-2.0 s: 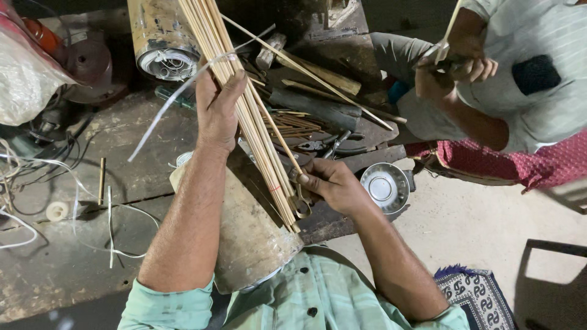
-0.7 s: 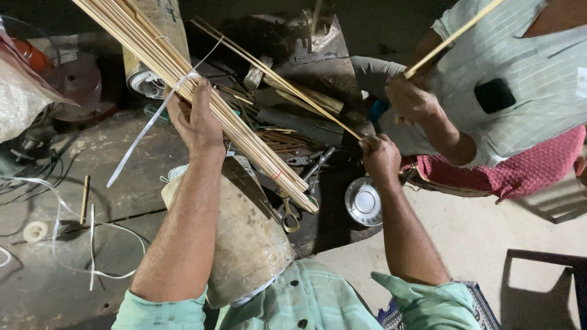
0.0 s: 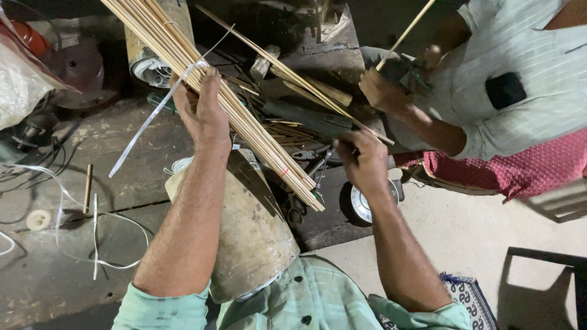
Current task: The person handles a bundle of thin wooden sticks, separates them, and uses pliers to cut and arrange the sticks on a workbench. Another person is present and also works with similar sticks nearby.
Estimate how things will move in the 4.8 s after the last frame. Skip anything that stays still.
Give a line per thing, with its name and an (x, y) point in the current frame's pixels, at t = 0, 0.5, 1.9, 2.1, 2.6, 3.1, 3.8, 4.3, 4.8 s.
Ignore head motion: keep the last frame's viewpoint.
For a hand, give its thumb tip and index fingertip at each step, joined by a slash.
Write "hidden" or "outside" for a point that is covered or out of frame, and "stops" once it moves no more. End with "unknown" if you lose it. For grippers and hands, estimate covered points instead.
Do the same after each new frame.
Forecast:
medium-length thin wooden stick: hidden hidden hidden hidden hidden (278, 169) (340, 117) (306, 102) (283, 125)
left hand: (212, 75)/(180, 63) (219, 74)/(185, 52) (226, 75)/(196, 61) (224, 75)/(188, 60) (222, 73)/(184, 54) (204, 74)/(173, 63) (222, 75)/(188, 64) (215, 75)/(194, 62) (210, 73)/(190, 62)
right hand: (338, 143)/(341, 138) (294, 182)/(291, 172) (316, 187)/(315, 188) (304, 190)/(314, 184) (307, 189)/(312, 187) (329, 222)/(326, 234) (387, 187)/(388, 186) (357, 151)/(359, 149) (334, 155)/(337, 152)

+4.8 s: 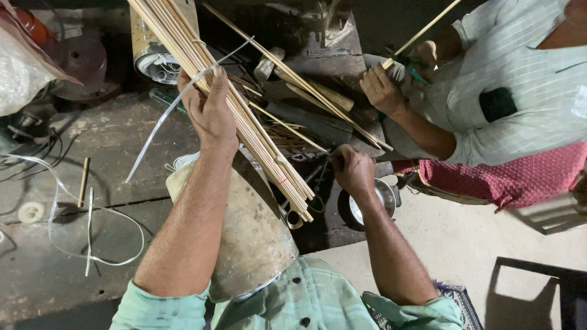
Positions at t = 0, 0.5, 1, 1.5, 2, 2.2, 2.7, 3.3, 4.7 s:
tied bundle of thin wooden sticks: (198, 66) (198, 64) (199, 67) (205, 68) (201, 65) (202, 66) (198, 63) (177, 64) (22, 91)
medium-length thin wooden stick: (284, 126) (312, 93) (340, 89) stops
left hand: (218, 70)/(197, 57) (219, 69)/(195, 58) (219, 71)/(199, 59) (227, 73)/(197, 54) (226, 70)/(193, 52) (227, 73)/(197, 55) (226, 72)/(196, 57) (209, 70)/(180, 60) (75, 102)/(28, 91)
right hand: (333, 157)/(337, 155) (356, 132)/(361, 130) (336, 147)/(342, 152) (288, 186)/(292, 177) (290, 186)/(291, 179) (290, 187)/(292, 181) (292, 186)/(295, 175) (321, 214)/(322, 209) (311, 233)/(307, 227)

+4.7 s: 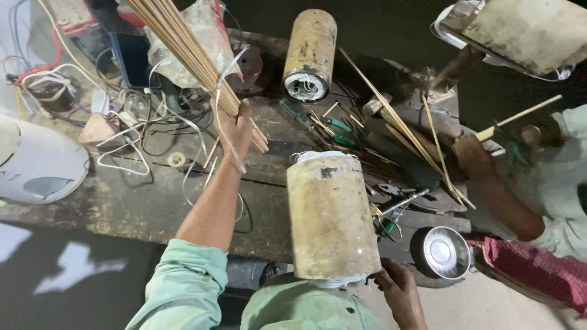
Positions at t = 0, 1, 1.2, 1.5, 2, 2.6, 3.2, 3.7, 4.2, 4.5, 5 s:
tied bundle of thin wooden sticks: (211, 81) (168, 68) (164, 68) (214, 116) stops
long thin wooden stick: (396, 119) (396, 119) (396, 119) (396, 119) (396, 119) (400, 116) (412, 132) (416, 126) (422, 117) (404, 115) (335, 118)
medium-length thin wooden stick: (437, 142) (437, 142) (437, 142) (437, 142) (446, 142) (423, 139) (428, 148) (422, 140) (438, 165) (416, 149) (374, 158)
left hand: (247, 97)/(226, 82) (207, 74)/(180, 79) (205, 91)/(171, 80) (232, 129)/(229, 125) (407, 146)/(401, 139) (404, 153)/(395, 146) (407, 152)/(400, 147) (403, 203)/(399, 196) (403, 190)/(397, 182) (416, 188)/(408, 177) (440, 201)/(436, 187)
right hand: (376, 267)/(372, 261) (384, 271)/(382, 273) (400, 279)/(396, 279) (434, 243)/(435, 242) (453, 168)/(469, 164) (451, 177)/(457, 171) (469, 197)/(475, 192) (467, 203)/(470, 195) (460, 220)/(459, 222) (436, 216)/(424, 215) (431, 206)/(429, 213)

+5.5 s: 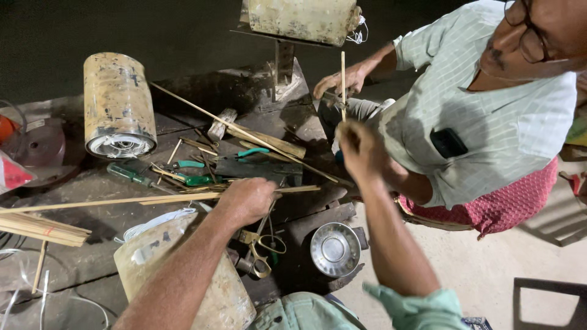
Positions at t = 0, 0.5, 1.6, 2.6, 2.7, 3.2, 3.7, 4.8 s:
long thin wooden stick: (151, 199) (167, 199) (147, 202) (154, 210) stops
medium-length thin wooden stick: (229, 195) (223, 190) (221, 190) (209, 184) stops
short split wooden stick: (343, 81) (316, 97) (325, 93) (313, 95) (315, 94) (320, 94) (322, 93) (329, 98)
left hand: (270, 197)/(267, 196) (267, 185)/(264, 184) (259, 188)/(264, 189) (255, 168)/(250, 170) (255, 168)/(251, 170) (256, 170)/(252, 172) stops
right hand: (340, 132)/(340, 129) (311, 90)/(322, 90) (312, 92)/(313, 93) (308, 100)/(310, 102) (309, 100)/(310, 100) (315, 99)/(316, 99) (316, 99)/(317, 99) (323, 102)/(324, 103)

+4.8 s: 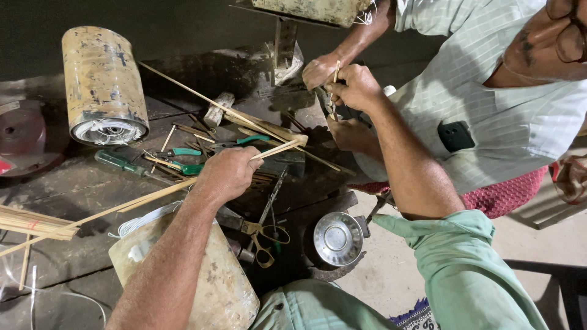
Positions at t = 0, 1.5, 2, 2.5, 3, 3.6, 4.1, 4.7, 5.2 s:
long thin wooden stick: (151, 197) (166, 203) (167, 203) (175, 189) (168, 199) (176, 201) (186, 198) hidden hidden
medium-length thin wooden stick: (211, 175) (216, 169) (214, 170) (223, 161) (217, 168) (221, 172) (233, 166) hidden hidden
short split wooden stick: (335, 82) (300, 117) (290, 116) (292, 121) (298, 123) (291, 148) (282, 142) hidden hidden
left hand: (262, 162)/(257, 163) (252, 154)/(245, 159) (255, 155)/(250, 159) (255, 149)/(250, 152) (257, 150)/(251, 153) (258, 157)/(252, 161) (251, 160)/(251, 159) (246, 156)/(243, 155) unknown
right hand: (328, 87)/(329, 88) (294, 117)/(294, 114) (289, 123)/(279, 123) (287, 123)/(279, 121) (284, 132)/(284, 117) (290, 145)/(284, 142) (276, 143)/(272, 142) (276, 141)/(265, 134) unknown

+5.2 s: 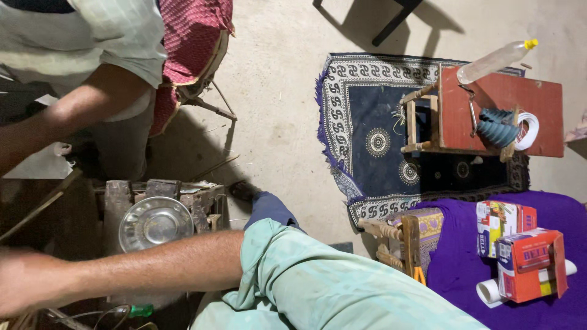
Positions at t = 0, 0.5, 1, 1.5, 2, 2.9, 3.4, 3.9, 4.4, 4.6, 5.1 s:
short split wooden stick: hidden hidden outside outside outside outside outside outside outside outside (14, 187)

